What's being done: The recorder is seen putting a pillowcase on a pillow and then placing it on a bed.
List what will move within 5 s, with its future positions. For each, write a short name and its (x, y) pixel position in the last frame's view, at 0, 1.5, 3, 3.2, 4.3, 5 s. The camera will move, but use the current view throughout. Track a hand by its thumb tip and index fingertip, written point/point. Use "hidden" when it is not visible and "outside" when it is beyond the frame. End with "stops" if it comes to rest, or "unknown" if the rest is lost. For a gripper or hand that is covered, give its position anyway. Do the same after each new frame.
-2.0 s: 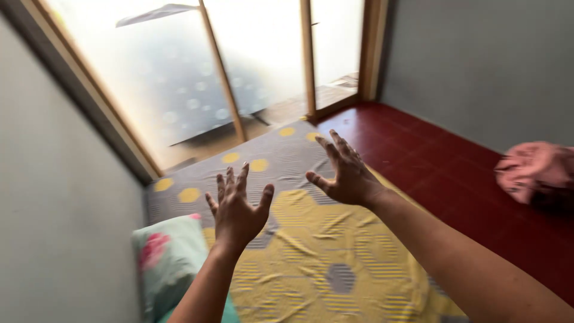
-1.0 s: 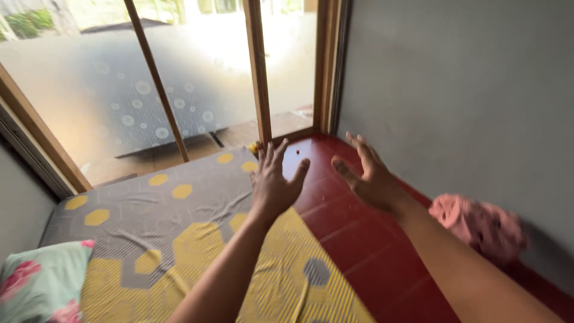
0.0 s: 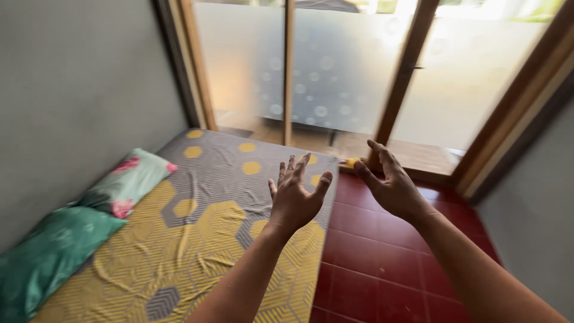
left hand: (331, 177)/(306, 154) (295, 79)/(278, 87) (320, 78)/(301, 87) (322, 76)/(304, 84) (290, 79)/(276, 87) (316, 142)/(304, 153)
right hand: (357, 167)/(372, 142) (306, 76)/(295, 78) (313, 81)/(299, 84) (314, 80)/(299, 84) (300, 94)/(289, 95) (320, 142)/(312, 142)

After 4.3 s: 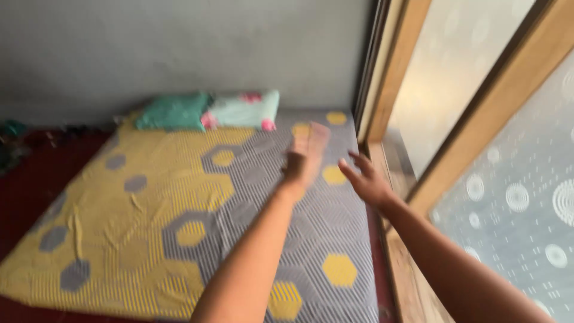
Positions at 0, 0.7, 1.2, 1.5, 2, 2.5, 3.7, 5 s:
yellow and gray hexagon-patterned bed sheet: (206, 193) (206, 193) (206, 193) (277, 250) (276, 252) (260, 257) (259, 280) (231, 207)
left hand: (297, 127)/(302, 124) (341, 255)/(324, 243) (350, 310)/(341, 287) (349, 314)/(348, 309) (349, 319)/(350, 322) outside outside (212, 297)/(199, 277)
right hand: (342, 168)/(351, 155) (361, 264)/(369, 251) (368, 308)/(373, 289) (373, 314)/(376, 303) (378, 318)/(383, 317) outside outside (302, 277)/(306, 248)

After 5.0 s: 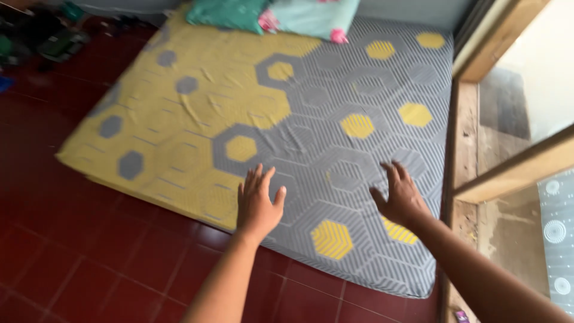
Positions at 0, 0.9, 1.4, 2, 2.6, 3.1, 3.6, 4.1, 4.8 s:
yellow and gray hexagon-patterned bed sheet: (278, 121) (278, 121) (278, 121) (278, 121) (278, 121) (278, 121) (278, 121) (190, 106) (181, 85)
left hand: (282, 190)/(270, 169) (93, 63)/(71, 44) outside outside (21, 1)/outside (69, 89)/(85, 75) (123, 149)/(134, 145) (133, 154)/(134, 154) (109, 147)/(119, 144)
right hand: (373, 192)/(383, 164) (163, 60)/(179, 26) (28, 14)/outside outside (20, 10)/(41, 4) (48, 88)/(58, 84) (120, 151)/(133, 144) (129, 156)/(131, 155) (113, 146)/(124, 145)

